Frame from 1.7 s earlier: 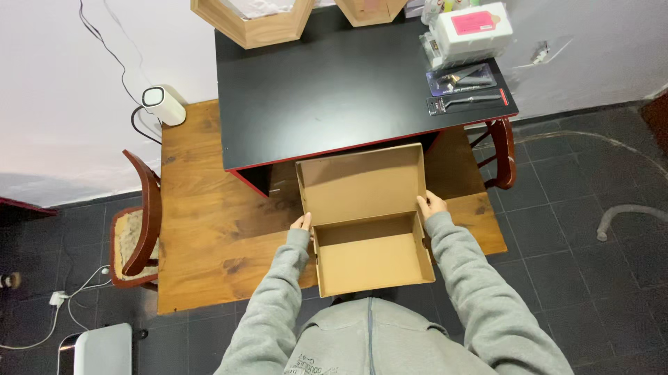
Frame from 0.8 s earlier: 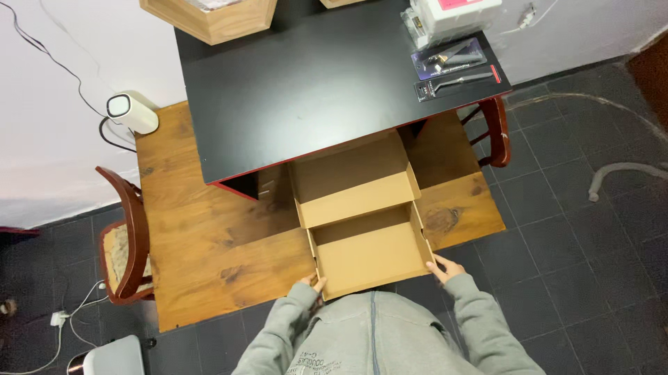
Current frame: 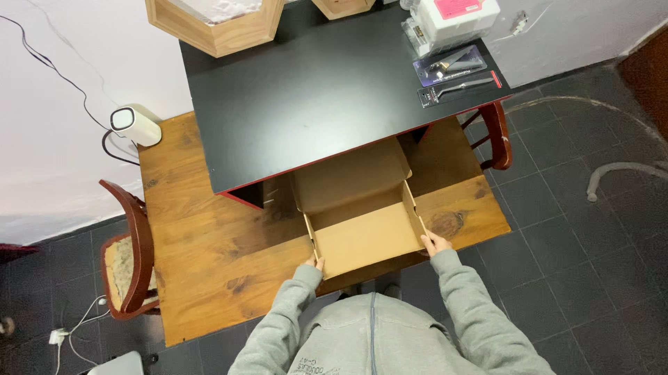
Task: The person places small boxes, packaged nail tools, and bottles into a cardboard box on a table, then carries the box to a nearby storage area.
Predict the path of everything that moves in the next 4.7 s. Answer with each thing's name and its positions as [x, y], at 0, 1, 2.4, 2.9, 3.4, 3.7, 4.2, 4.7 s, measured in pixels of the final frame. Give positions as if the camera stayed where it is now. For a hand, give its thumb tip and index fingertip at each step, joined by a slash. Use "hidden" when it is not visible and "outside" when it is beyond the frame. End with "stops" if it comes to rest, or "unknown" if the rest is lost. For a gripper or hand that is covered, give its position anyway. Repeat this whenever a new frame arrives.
white box with pink label: [459, 14] [459, 14] [457, 14] [455, 14] [472, 9] [438, 130] [392, 240] [394, 244]
left hand: [326, 256]/[318, 252] [332, 266]/[320, 254] [319, 264]/[310, 261] [320, 264]/[311, 257] [325, 263]/[311, 258] [329, 252]/[307, 248] [385, 245]/[374, 232] [380, 242]/[375, 234]
right hand: [421, 234]/[423, 230] [449, 220]/[448, 216] [482, 33]/outside [481, 35]/outside [493, 28]/outside [464, 148]/[447, 103] [413, 240]/[401, 211] [427, 222]/[429, 224]

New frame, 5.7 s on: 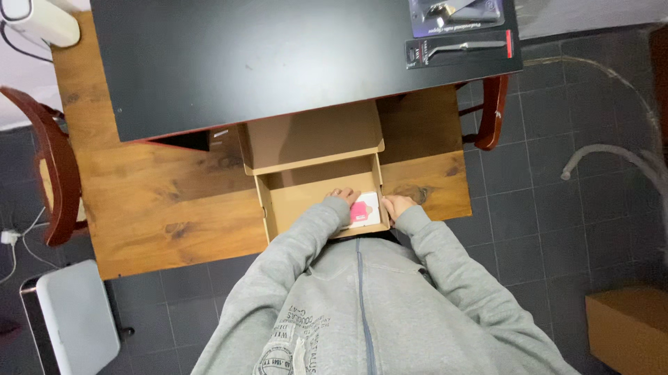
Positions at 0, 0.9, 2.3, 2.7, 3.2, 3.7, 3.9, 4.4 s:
plastic-wrapped gray box with black label: hidden outside [358, 15] stops
clear plastic case of nail tips: outside outside outside outside outside outside [390, 81] [315, 213]
left hand: [349, 218]/[358, 196] [291, 224]/[287, 233] [294, 224]/[292, 229] [290, 228]/[291, 232] [290, 232]/[290, 235] [296, 224]/[297, 224] [313, 216]/[311, 206] [319, 223]/[303, 212]
right hand: [384, 196]/[382, 202] [465, 6]/outside [357, 54]/outside outside outside [443, 27]/outside [387, 137]/[349, 61] [335, 240]/[302, 207]

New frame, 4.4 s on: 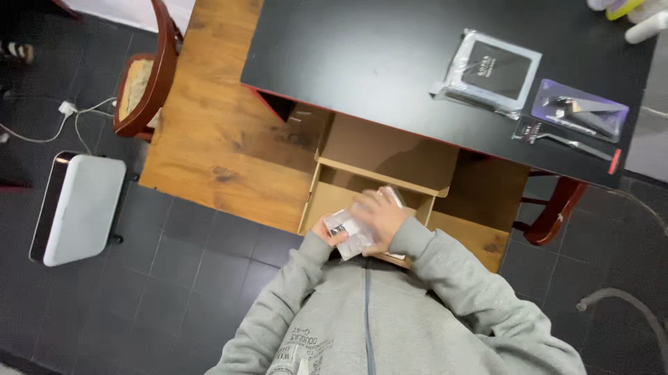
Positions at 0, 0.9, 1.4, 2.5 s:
clear plastic case of nail tips: [362, 222] [351, 205] [345, 204] [383, 200]
left hand: [350, 232]/[339, 215] [314, 218]/[304, 209] [314, 220]/[309, 211] [358, 204]/[355, 196]
right hand: [363, 255]/[349, 211] [370, 200]/[376, 184] [363, 197]/[371, 187] [418, 229]/[427, 213]

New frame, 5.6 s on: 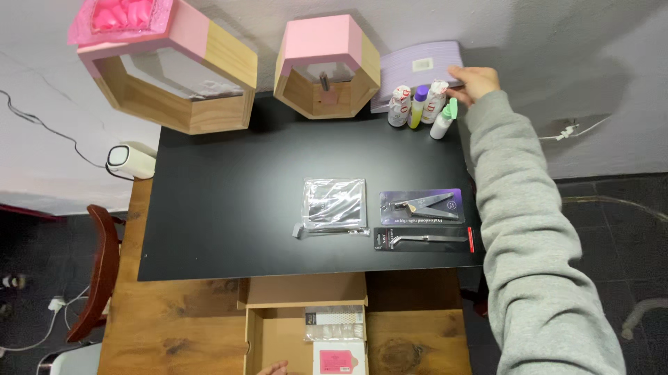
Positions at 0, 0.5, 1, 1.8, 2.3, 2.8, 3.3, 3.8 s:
lavender pack of nail files: [421, 69] [510, 45] [393, 203] [282, 354] [280, 346] [242, 356] [246, 356] [250, 346]
right hand: [449, 67]/[456, 70] [550, 63]/[542, 59] unknown

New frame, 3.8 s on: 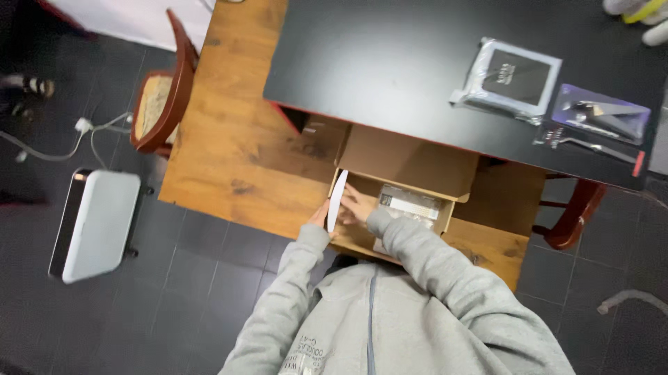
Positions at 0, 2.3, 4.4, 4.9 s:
right hand: [339, 196]/[346, 183] outside outside outside

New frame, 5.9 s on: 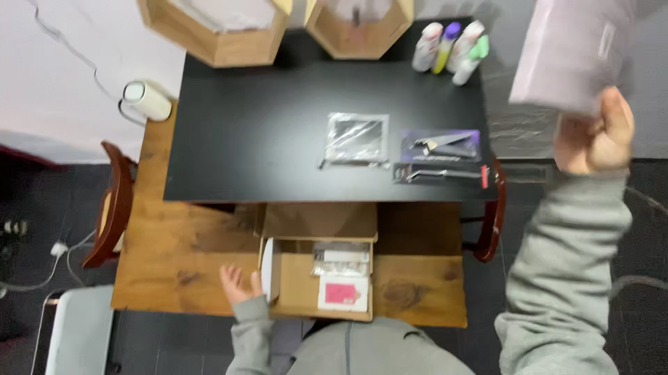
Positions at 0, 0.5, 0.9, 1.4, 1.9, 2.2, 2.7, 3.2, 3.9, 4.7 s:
plastic-wrapped gray box with black label: [357, 139] [357, 139] [357, 139] [357, 139] [357, 139] [357, 139] [357, 139] [357, 139] [349, 133] [297, 271]
pale pink pack of nail files: [574, 52] [336, 281] [304, 275] [280, 269] [273, 267] [275, 266] [275, 264] [275, 263] [277, 261] [280, 260]
left hand: [253, 275]/[225, 269] [319, 297]/[315, 288] [299, 299]/[296, 294] [277, 295]/[270, 281] [281, 294]/[252, 268] [284, 294]/[263, 266] [286, 285]/[262, 265] [282, 288]/[253, 263] [283, 280]/[260, 263] [286, 284]/[264, 264]
right hand: [611, 89]/[593, 59] [345, 275]/[346, 255] [308, 275]/[316, 262] [288, 260]/[295, 258] [272, 266]/[282, 247] [270, 266]/[280, 249] [261, 274]/[273, 252] [286, 250]/[285, 244] [350, 161]/[350, 121] [309, 288]/[294, 262]

